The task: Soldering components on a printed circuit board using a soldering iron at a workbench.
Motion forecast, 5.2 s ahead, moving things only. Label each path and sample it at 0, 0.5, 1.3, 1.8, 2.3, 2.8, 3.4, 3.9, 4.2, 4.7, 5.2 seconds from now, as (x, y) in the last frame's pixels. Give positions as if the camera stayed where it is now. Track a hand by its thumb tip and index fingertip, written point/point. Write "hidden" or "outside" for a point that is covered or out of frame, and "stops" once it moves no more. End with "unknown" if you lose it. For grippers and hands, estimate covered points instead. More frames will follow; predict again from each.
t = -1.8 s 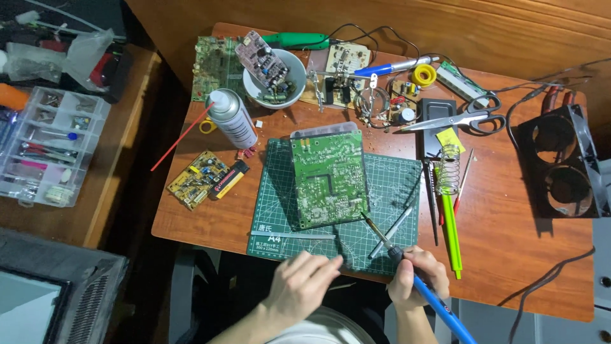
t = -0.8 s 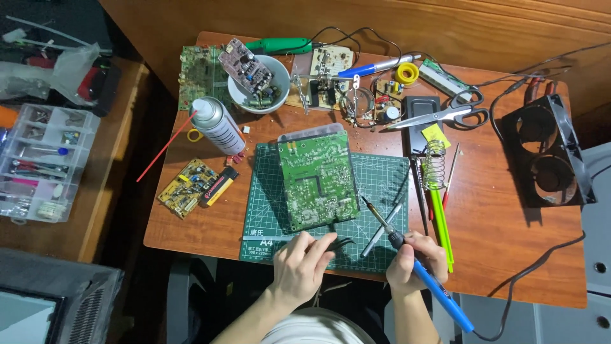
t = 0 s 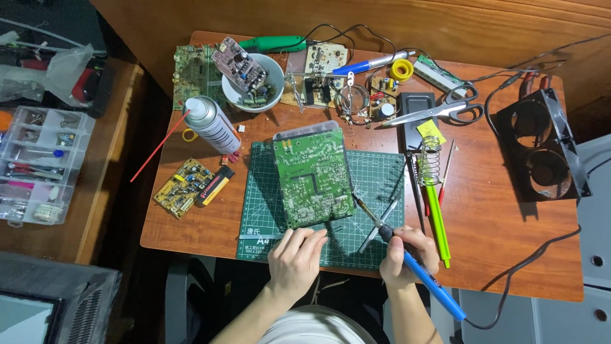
blue-handled soldering iron: (408, 258) (408, 258) (366, 268) stops
black tweezers: (322, 233) (321, 235) (267, 235) (273, 234) stops
left hand: (324, 235)/(324, 232) (325, 239)/(323, 236) (276, 234)/(278, 231) (277, 235)/(278, 230) (277, 237)/(278, 231) stops
right hand: (399, 238)/(400, 235) (398, 239)/(400, 236) (352, 249)/(354, 248) (349, 251)/(351, 254) stops

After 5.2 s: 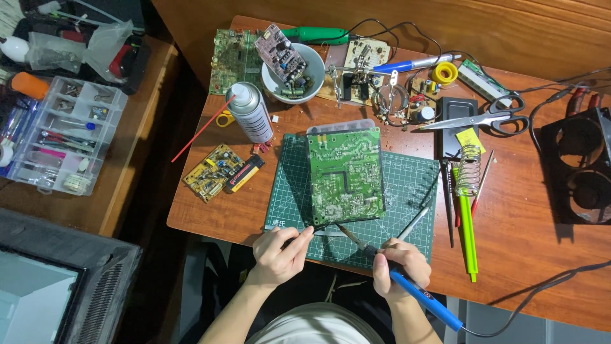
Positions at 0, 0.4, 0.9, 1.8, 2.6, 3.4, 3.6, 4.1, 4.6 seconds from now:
blue-handled soldering iron: (397, 276) (396, 276) (413, 278) (428, 279) (432, 280) stops
black tweezers: (306, 231) (307, 232) (308, 232) (306, 233) (310, 231) (356, 230) stops
left hand: (310, 234)/(312, 228) (309, 233)/(312, 228) (310, 236)/(312, 230) (310, 237)/(312, 232) (313, 232)/(316, 230) (362, 233)/(363, 232) (367, 231)/(365, 233) (357, 231)/(366, 233) (366, 232)/(366, 234)
right hand: (381, 253)/(382, 259) (379, 254)/(380, 259) (405, 258)/(403, 262) (424, 265)/(425, 260) (426, 263)/(428, 258) stops

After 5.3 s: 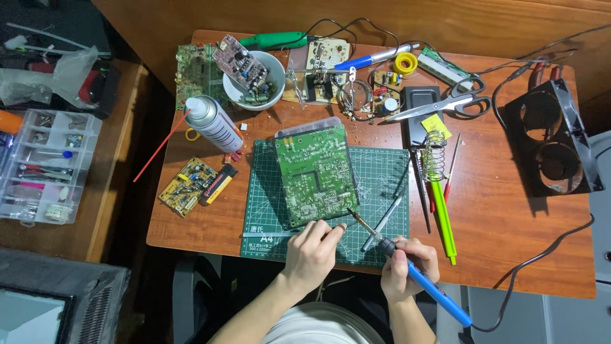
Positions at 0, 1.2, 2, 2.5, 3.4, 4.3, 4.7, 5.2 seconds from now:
blue-handled soldering iron: (409, 267) (407, 266) (406, 266) (405, 266) (377, 260) (363, 271) stops
black tweezers: (336, 226) (331, 221) (333, 220) (312, 226) (274, 230) stops
left hand: (341, 227)/(338, 230) (329, 226)/(336, 225) (330, 225)/(338, 225) (313, 231)/(316, 226) (279, 229)/(286, 224) (277, 229)/(284, 225) (276, 230)/(279, 224) (280, 233)/(280, 227)
right hand: (400, 251)/(402, 247) (397, 249)/(398, 247) (396, 248)/(397, 246) (395, 248)/(396, 247) (365, 244)/(367, 241) (344, 250)/(348, 255) stops

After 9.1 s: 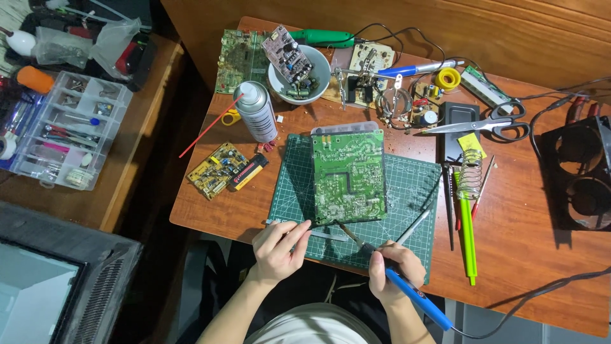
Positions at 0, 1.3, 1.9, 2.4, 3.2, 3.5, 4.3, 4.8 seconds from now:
black tweezers: (305, 227) (295, 225) (297, 224) (296, 225) (299, 213) stops
left hand: (307, 229)/(309, 223) (295, 233)/(309, 228) (295, 233)/(310, 227) (294, 233)/(310, 228) (297, 219)/(313, 212) (307, 217)/(312, 210) stops

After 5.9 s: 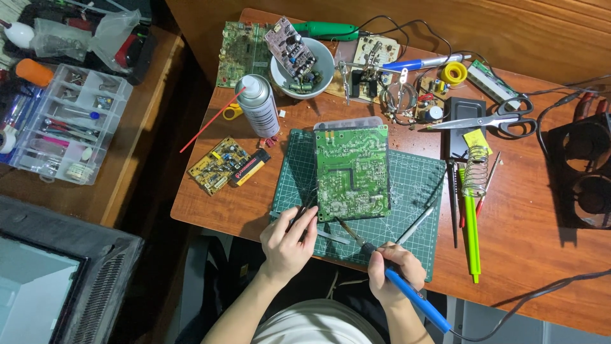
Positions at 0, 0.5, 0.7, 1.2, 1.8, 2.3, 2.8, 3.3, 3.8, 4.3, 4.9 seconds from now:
left hand: (314, 215)/(315, 209) (312, 215)/(314, 210) (312, 215)/(315, 210) (311, 215)/(315, 213) (312, 217)/(313, 217) (304, 217)/(312, 223) stops

